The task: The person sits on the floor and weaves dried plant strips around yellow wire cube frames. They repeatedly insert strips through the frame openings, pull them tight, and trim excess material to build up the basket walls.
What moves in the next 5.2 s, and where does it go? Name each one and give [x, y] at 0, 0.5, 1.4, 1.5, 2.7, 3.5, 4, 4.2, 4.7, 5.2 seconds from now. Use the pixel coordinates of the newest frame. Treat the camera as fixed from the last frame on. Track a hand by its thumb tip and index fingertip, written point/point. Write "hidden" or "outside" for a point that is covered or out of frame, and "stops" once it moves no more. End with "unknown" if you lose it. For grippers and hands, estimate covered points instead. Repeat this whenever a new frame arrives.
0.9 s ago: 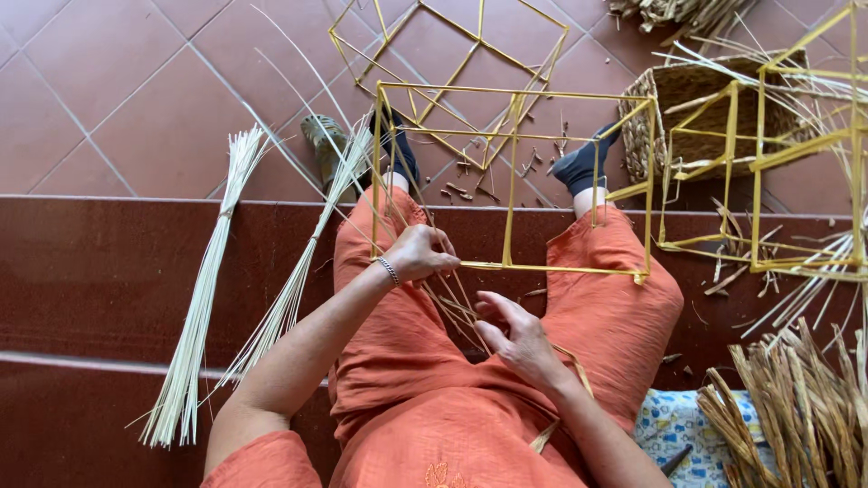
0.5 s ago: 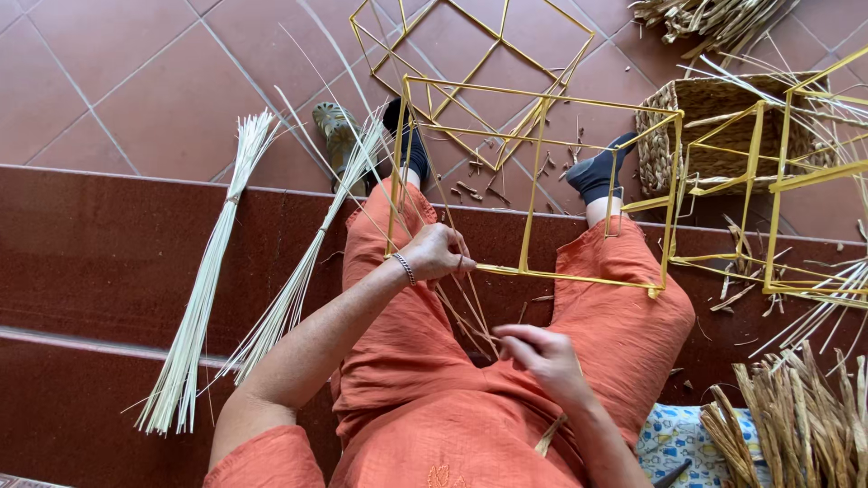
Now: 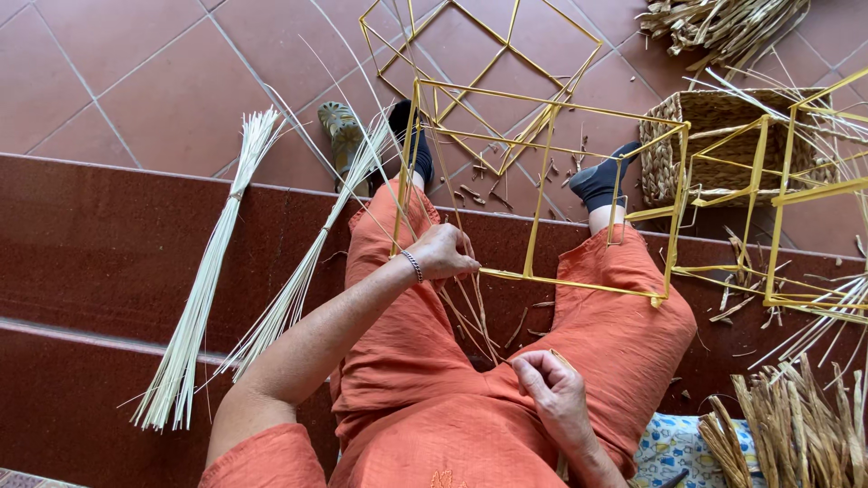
dried brown plant strip: [553, 355] [522, 362] [522, 356] [522, 353] [525, 348] [529, 348] [523, 344] [510, 337] [500, 332] [646, 305]
thin pale reed: [453, 206] [454, 207] [455, 207] [455, 207] [456, 207] [457, 209] [458, 208] [460, 207] [452, 209] [456, 181]
right hand: [520, 366]/[517, 369] [521, 360]/[515, 361] [523, 349]/[516, 349] [525, 346]/[519, 346] [518, 362]/[513, 361] [525, 366]/[519, 366] [515, 353]/[511, 353] [508, 335]/[504, 334] [497, 329]/[495, 324] [535, 274]/[550, 275]

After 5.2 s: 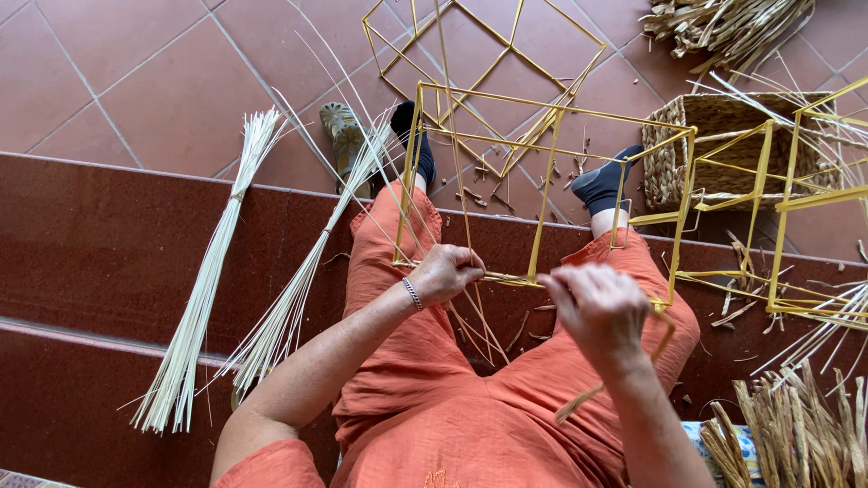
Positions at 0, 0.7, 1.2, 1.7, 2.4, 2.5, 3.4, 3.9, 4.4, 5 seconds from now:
dried brown plant strip: [651, 312] [536, 190] [529, 221] [517, 224] [514, 335] [564, 284] [508, 201] [488, 230] [533, 280] [530, 147]
thin pale reed: [460, 183] [476, 168] [465, 200] [473, 196] [484, 191] [500, 176] [482, 188] [476, 183] [496, 181] [694, 323]
right hand: [539, 279]/[554, 280] [482, 226]/[487, 218] [484, 301]/[486, 289] [489, 337]/[497, 338] [527, 336]/[533, 337] [560, 261]/[568, 266] [495, 315]/[499, 290] [486, 310]/[489, 295] [530, 274]/[544, 278] [497, 260]/[504, 261]

